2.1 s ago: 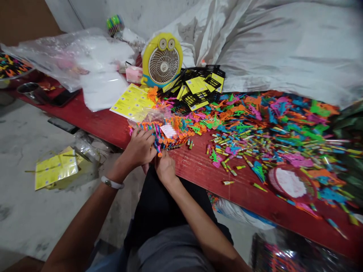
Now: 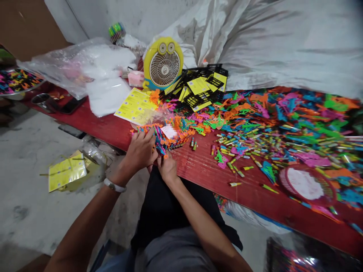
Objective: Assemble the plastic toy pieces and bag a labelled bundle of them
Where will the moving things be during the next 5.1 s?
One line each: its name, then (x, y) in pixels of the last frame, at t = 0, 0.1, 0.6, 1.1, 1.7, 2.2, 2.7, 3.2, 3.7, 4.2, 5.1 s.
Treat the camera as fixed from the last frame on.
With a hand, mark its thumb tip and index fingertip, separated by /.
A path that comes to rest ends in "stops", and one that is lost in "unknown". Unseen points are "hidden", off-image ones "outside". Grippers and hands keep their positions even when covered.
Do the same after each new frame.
left hand: (154, 148)/(155, 141) (154, 149)/(155, 143) (154, 147)/(154, 145) (154, 147)/(155, 144) (161, 156)/(154, 141) (158, 145)/(154, 138) (159, 145)/(152, 139) (169, 147)/(156, 133) (165, 146)/(159, 133) (161, 144)/(158, 132) (154, 141)/(155, 131)
right hand: (160, 155)/(159, 154) (159, 156)/(159, 154) (159, 156)/(159, 155) (160, 156)/(159, 155) (159, 153)/(157, 153) (164, 145)/(159, 140) (157, 153)/(158, 151) (158, 152)/(157, 148) (160, 149)/(158, 150) (160, 149)/(159, 149) (158, 141)/(156, 143)

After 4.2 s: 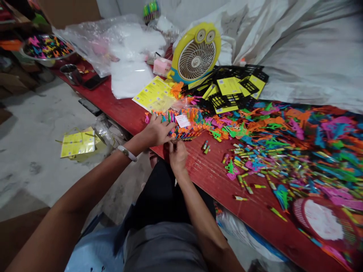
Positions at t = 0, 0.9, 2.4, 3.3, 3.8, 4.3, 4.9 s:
left hand: (174, 137)/(174, 125) (167, 132)/(171, 123) (166, 135)/(168, 121) (171, 136)/(168, 127) (169, 136)/(170, 127) (169, 137)/(169, 127) (167, 137)/(166, 128)
right hand: (172, 142)/(170, 142) (172, 134)/(169, 135) (170, 127)/(167, 128) (172, 132)/(170, 133) (174, 133)/(173, 137) (176, 136)/(175, 132) (166, 145)/(163, 140)

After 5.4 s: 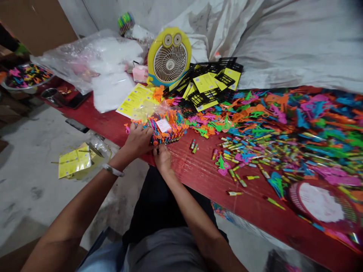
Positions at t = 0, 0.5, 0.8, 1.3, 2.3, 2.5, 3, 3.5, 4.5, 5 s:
labelled bundle of colourful plastic toys: (158, 131) (157, 130) (156, 130) (157, 130) (155, 131) (152, 131) (151, 133) (155, 131) (155, 128) (152, 129)
left hand: (155, 144)/(151, 136) (155, 144)/(151, 133) (153, 140)/(150, 134) (156, 142)/(152, 134) (156, 149)/(154, 131) (149, 148)/(148, 133) (154, 163)/(157, 154) (156, 156)/(156, 147) (151, 147)/(152, 146) (149, 147)/(150, 146)
right hand: (156, 148)/(155, 150) (159, 146)/(156, 142) (155, 140)/(152, 140) (154, 148)/(154, 149) (153, 140)/(155, 143) (152, 139)/(155, 143) (153, 141)/(156, 146) (152, 140)/(153, 142) (151, 139)/(149, 140) (191, 150)/(187, 143)

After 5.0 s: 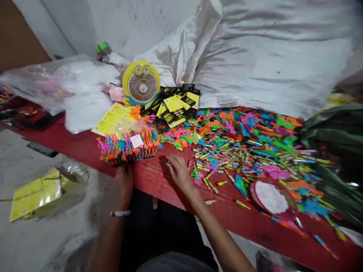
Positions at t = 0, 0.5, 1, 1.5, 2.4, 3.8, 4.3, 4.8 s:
labelled bundle of colourful plastic toys: (129, 147) (130, 146) (136, 166) (158, 165) (159, 165) (153, 167) (144, 162) (145, 162)
clear plastic bag: (126, 126) (126, 126) (126, 126) (138, 127) (126, 121) (118, 136) (114, 150) (116, 145)
left hand: (128, 165)/(129, 164) (117, 170)/(108, 157) (114, 173)/(115, 164) (132, 164)/(134, 157) (121, 127)/(123, 123) (124, 150)/(123, 149) (123, 157)/(115, 152) (124, 154)/(121, 154)
right hand: (168, 164)/(163, 158) (153, 157)/(155, 141) (168, 159)/(168, 152) (148, 114)/(152, 120) (134, 118)/(140, 119) (155, 120)/(149, 119) (154, 81)/(155, 71) (151, 82)/(151, 75)

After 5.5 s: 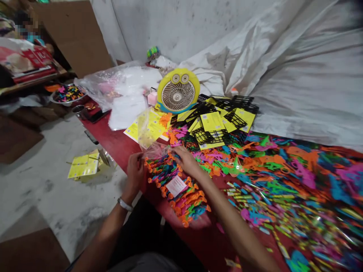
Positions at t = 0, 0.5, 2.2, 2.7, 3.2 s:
labelled bundle of colourful plastic toys: (176, 187) (177, 190) (174, 196) (174, 205) (162, 236)
clear plastic bag: (151, 138) (151, 141) (132, 151) (141, 157) (156, 167)
left hand: (143, 158)/(144, 155) (140, 165)/(143, 164) (139, 185)/(137, 182) (148, 177)/(148, 180) (148, 186)/(148, 183)
right hand: (173, 158)/(168, 154) (171, 158)/(173, 157) (166, 166)/(167, 169) (163, 168)/(162, 170) (175, 193)/(172, 193)

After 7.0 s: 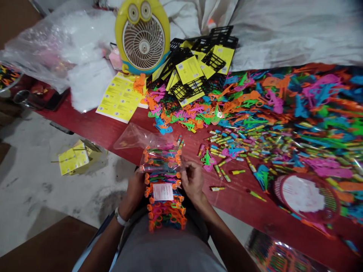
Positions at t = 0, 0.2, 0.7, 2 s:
clear plastic bag: (147, 144) (148, 143) (151, 141) (161, 139)
left hand: (149, 171)/(151, 173) (139, 169)/(140, 166) (141, 182)/(145, 180) (145, 174)/(153, 163)
right hand: (184, 168)/(183, 164) (184, 170)/(183, 167) (187, 185)/(180, 183) (183, 186)/(174, 182)

